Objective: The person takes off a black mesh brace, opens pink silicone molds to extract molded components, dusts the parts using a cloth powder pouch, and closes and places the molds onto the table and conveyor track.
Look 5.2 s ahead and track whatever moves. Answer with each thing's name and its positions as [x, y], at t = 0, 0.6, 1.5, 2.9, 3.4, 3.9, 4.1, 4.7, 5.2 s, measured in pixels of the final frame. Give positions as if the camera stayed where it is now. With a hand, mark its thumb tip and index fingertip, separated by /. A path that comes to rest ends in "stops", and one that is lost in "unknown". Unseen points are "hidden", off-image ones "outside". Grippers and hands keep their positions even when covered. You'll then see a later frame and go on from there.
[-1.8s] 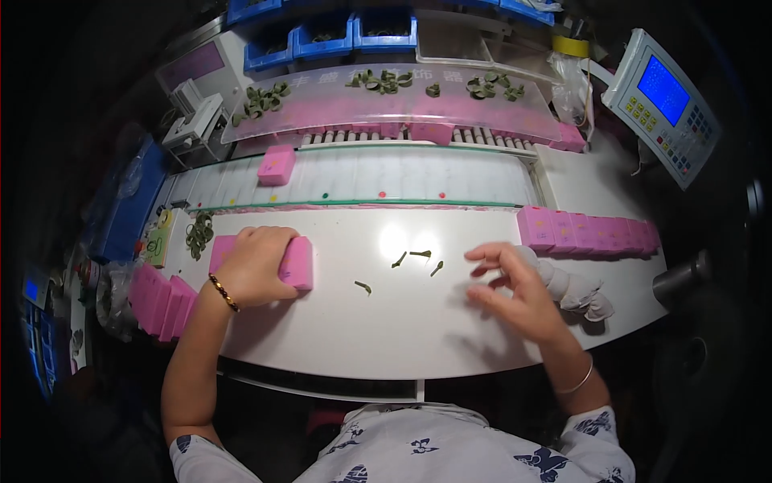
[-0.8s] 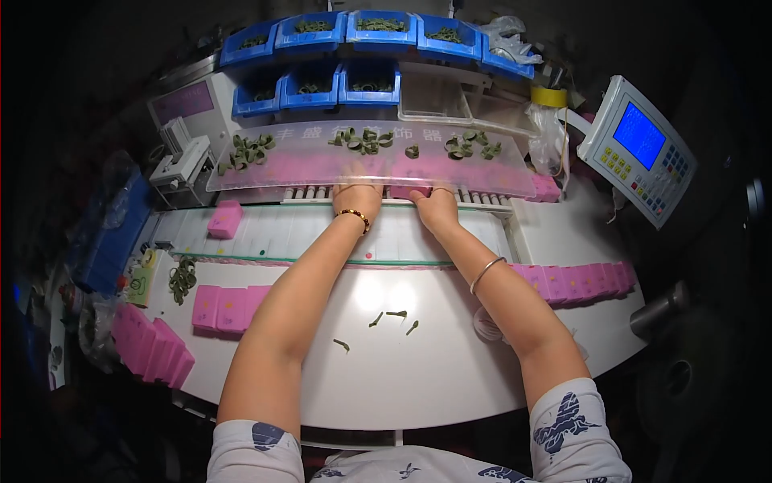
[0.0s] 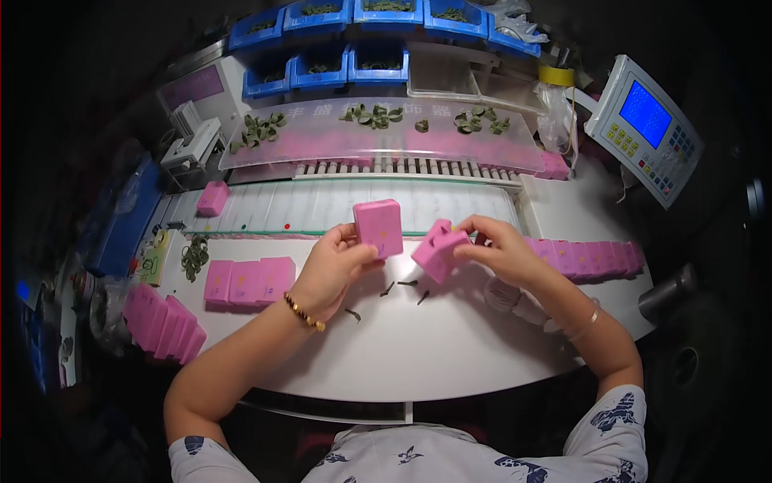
pink silicone mold: [379, 228] [401, 325] [381, 336] [355, 330] [355, 329] [352, 330] [347, 332] [343, 348] [348, 359]
pink silicone mold: [440, 251] [444, 340] stops
pink and yellow mold core: hidden hidden hidden hidden hidden [378, 275] [384, 339] [352, 369] [366, 356]
left hand: [375, 245]/[375, 231] [396, 350]/[377, 314] [365, 345]/[377, 312] [361, 349]/[336, 321] [356, 352]/[335, 319] [354, 354]/[335, 322] [340, 354]/[332, 331] [336, 366]/[328, 346] [344, 378]/[352, 336]
right hand: [457, 255]/[455, 240] [432, 343]/[434, 287] [380, 362]/[392, 323] [390, 166]/[391, 143] [378, 166]/[389, 157] [372, 299]/[365, 259] [381, 382]/[373, 300] [357, 378]/[336, 349] [364, 381]/[357, 336]

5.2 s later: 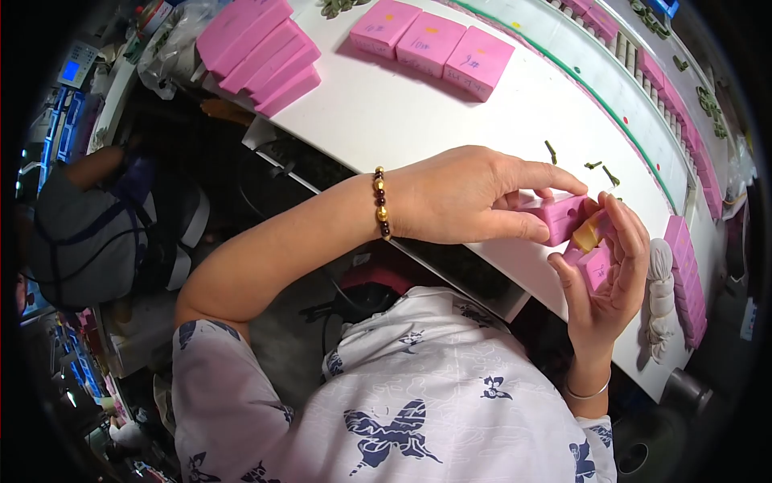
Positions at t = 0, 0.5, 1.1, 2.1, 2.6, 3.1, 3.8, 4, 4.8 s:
pink silicone mold: [560, 219] [655, 189] [641, 214] [651, 237] [647, 234] [642, 232] [635, 249] [667, 257] hidden
pink and yellow mold core: [589, 232] [562, 250] hidden [580, 238] [575, 243] [564, 250] hidden hidden hidden
left hand: [540, 240]/[577, 193] [532, 194]/[572, 167] [553, 255]/[568, 199] [541, 275]/[576, 199] [547, 279]/[579, 204] [552, 276]/[583, 218] [531, 283]/[565, 274] [543, 265]/[584, 242] [610, 230]/[634, 146]
right hand: [549, 257]/[606, 202] [557, 249]/[579, 222] [547, 299]/[580, 271] [553, 254]/[610, 221] [548, 268]/[605, 228] [544, 271]/[590, 235] [546, 259]/[601, 216] [557, 263]/[618, 204] [630, 243]/[673, 195]

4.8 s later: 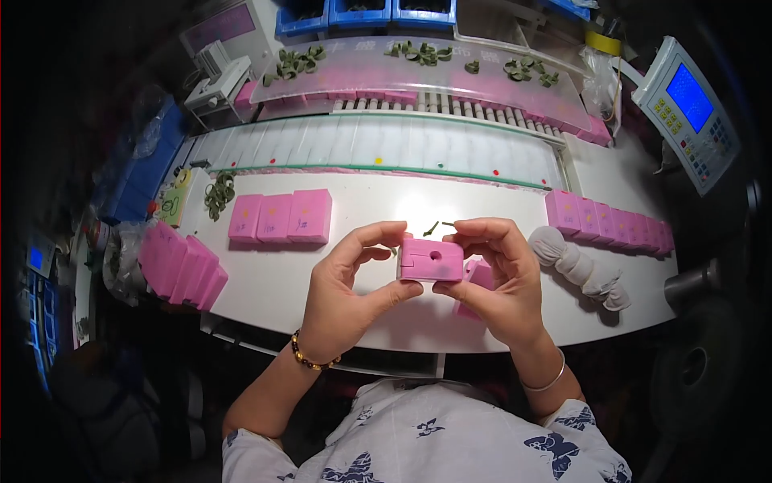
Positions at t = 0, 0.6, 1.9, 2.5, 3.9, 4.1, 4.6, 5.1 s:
pink silicone mold: [431, 261] [382, 152] [293, 134] stops
pink silicone mold: [476, 285] [476, 285] [476, 285] [464, 293] [474, 279] [473, 275] [486, 285] [495, 289]
left hand: [417, 289]/[401, 222] [383, 177]/[360, 156] [467, 321]/[479, 245] [439, 322]/[464, 274] [472, 323]/[462, 277] [475, 321]/[460, 278] [477, 328]/[473, 296] [465, 341]/[481, 325]
right hand: [434, 289]/[454, 226] [487, 251]/[510, 201] [502, 242]/[503, 222] [472, 324]/[470, 318] [454, 321]/[488, 282] [450, 314]/[485, 275] [459, 322]/[494, 286] [453, 328]/[491, 281]

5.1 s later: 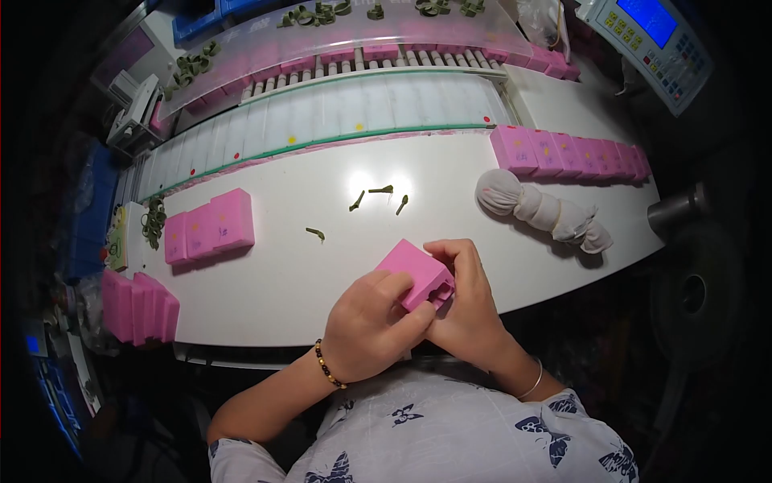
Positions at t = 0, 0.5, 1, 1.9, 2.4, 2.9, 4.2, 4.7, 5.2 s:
pink silicone mold: [416, 273] [392, 245] [393, 213] [135, 167] stops
pink silicone mold: [233, 220] [233, 220] [233, 220] [233, 220] [254, 215] [397, 258] [398, 278] [393, 257] [395, 266]
pink and yellow core half: hidden hidden hidden hidden hidden hidden [383, 271] [384, 269] [458, 227]
pink and yellow core half: hidden hidden hidden hidden hidden hidden [409, 266] [407, 258] [443, 212]
green wax ring: hidden hidden hidden hidden hidden hidden [396, 269] [396, 263] [445, 219]
left hand: [418, 322]/[427, 306] [375, 249]/[357, 221] [396, 251]/[366, 215] [219, 168]/[205, 135] [268, 253]/[241, 183] [401, 281]/[371, 236] [395, 329]/[400, 253] [405, 311]/[396, 236] [406, 323]/[393, 234]
right hand: [400, 310]/[433, 249] [403, 257]/[406, 216] [398, 233]/[418, 198] [427, 259]/[428, 233] [427, 276]/[427, 247] [426, 281]/[436, 244] [427, 335]/[425, 331] [375, 288]/[409, 222] [447, 234]/[442, 205]

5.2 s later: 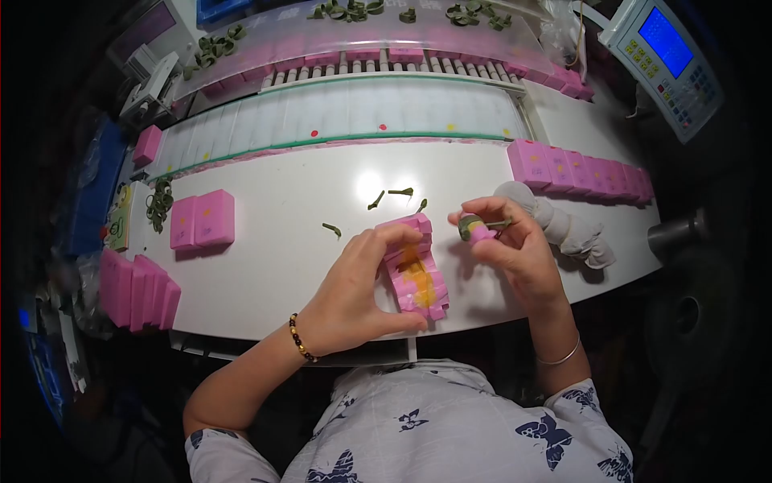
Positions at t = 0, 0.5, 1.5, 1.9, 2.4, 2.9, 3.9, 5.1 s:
pink silicone mold: [411, 268] [406, 264] [399, 264] [418, 279] stops
pink and yellow core half: [480, 234] [441, 226] [441, 226] [441, 226] [421, 234] [406, 243] [395, 237] hidden
pink and yellow core half: [468, 219] [442, 195] [442, 195] [442, 195] [453, 231] [446, 239] hidden hidden
green wax ring: [469, 226] [439, 209] [439, 209] [439, 209] [440, 231] [425, 241] [423, 240] [459, 218]
white cloth powder pouch: [558, 227] [558, 227] [479, 265] [537, 207] stops
left hand: [421, 325]/[415, 237] [406, 319]/[405, 229] [410, 313]/[404, 227] [410, 328]/[416, 323] [417, 257]/[415, 216] [401, 258]/[411, 229] [400, 251]/[406, 227] [391, 240]/[392, 229]
right hand: [470, 240]/[466, 212] [493, 235]/[502, 190] [474, 289]/[436, 270] [478, 202]/[446, 162] [441, 245]/[443, 217] [439, 260]/[438, 232] [406, 255]/[413, 219] [449, 228]/[433, 193]

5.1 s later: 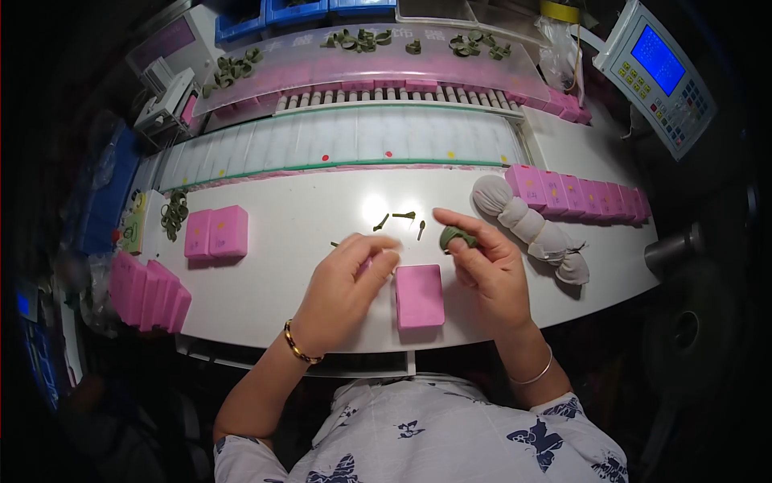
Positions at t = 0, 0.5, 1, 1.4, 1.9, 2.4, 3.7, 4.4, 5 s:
pink silicone mold: [420, 296] [391, 263] stops
pink and yellow core half: hidden hidden [343, 215] [345, 192] [342, 77] [401, 267] [404, 308] [484, 194] [505, 203]
pink and yellow core half: hidden hidden hidden [460, 234] [470, 226] [443, 263] [433, 300] [495, 175] [516, 188]
green wax ring: [455, 239] [473, 239] [443, 235] [389, 195] hidden hidden hidden hidden hidden
left hand: [394, 258]/[395, 249] [384, 233]/[385, 266] [372, 208]/[366, 202] [386, 199]/[381, 210] [358, 70]/[356, 53] [406, 286]/[397, 251] [418, 319]/[418, 286] [391, 285]/[391, 252] [356, 285]/[349, 253]
right hand: [445, 248]/[432, 217] [467, 241]/[454, 211] [435, 243]/[430, 203] [429, 243]/[423, 192] [470, 226]/[457, 206] [452, 273]/[446, 251] [437, 313]/[444, 291] [478, 205]/[481, 171] [507, 214]/[518, 183]

